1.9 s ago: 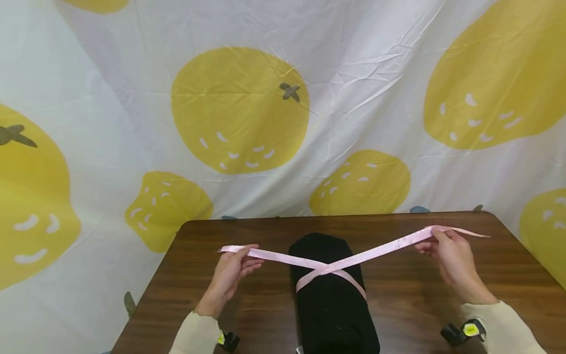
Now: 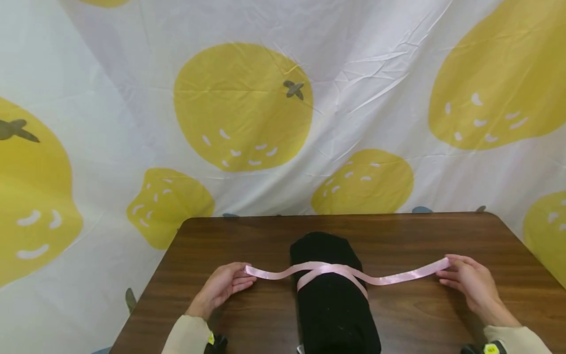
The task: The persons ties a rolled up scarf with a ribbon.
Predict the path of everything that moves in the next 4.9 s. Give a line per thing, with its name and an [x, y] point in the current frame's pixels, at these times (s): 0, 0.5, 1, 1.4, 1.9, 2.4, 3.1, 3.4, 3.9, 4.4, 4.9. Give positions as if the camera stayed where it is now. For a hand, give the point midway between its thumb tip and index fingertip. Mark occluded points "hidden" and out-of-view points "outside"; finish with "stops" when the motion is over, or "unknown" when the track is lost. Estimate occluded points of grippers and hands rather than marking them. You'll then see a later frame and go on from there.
left hand: [254, 260] [249, 259] [268, 250] [288, 246] [308, 249] [316, 255] [318, 261] [316, 264] [312, 264] [312, 263] [307, 263]
right hand: [440, 254] [442, 251] [412, 249] [375, 255] [353, 260] [344, 264] [344, 266] [344, 268] [344, 268] [346, 270] [348, 271]

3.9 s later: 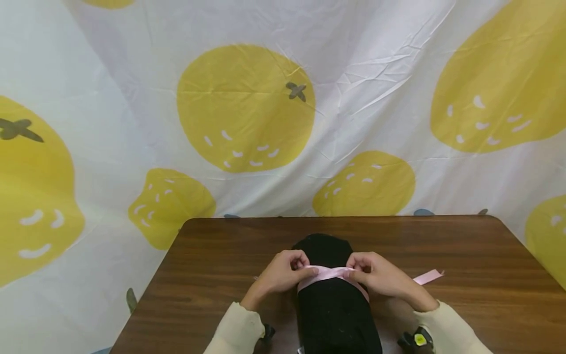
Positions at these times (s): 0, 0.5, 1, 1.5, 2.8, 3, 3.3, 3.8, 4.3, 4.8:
left hand: [314, 266] [313, 265] [308, 264] [307, 268] [295, 275] [293, 277] [291, 278] [293, 282] stops
right hand: [345, 270] [347, 272] [349, 273] [351, 275] [365, 280] [367, 282] stops

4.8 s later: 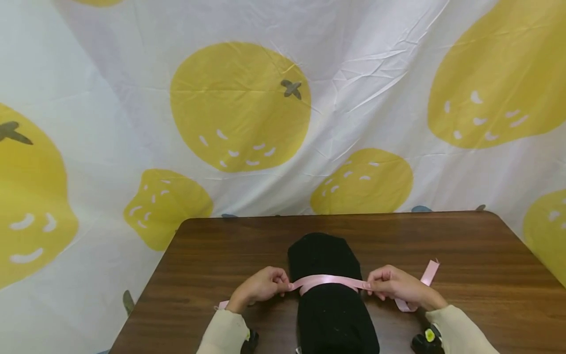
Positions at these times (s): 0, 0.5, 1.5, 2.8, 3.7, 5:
left hand: [292, 282] [292, 282] [292, 281] [292, 266] [293, 253] [298, 242]
right hand: [366, 283] [366, 283] [364, 283] [358, 273] [354, 257] [344, 245]

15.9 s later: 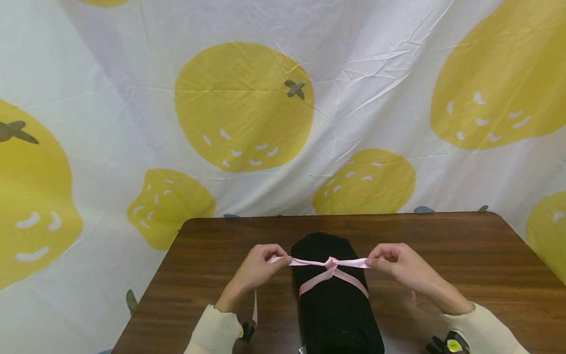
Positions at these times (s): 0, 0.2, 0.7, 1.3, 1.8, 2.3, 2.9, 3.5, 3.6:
left hand: [293, 257] [291, 258] [282, 263] [276, 269] [274, 273] [276, 274] [269, 275] [257, 278] [254, 278]
right hand: [365, 259] [369, 260] [380, 264] [387, 269] [390, 274] [392, 278] [401, 276] [414, 279] [415, 279]

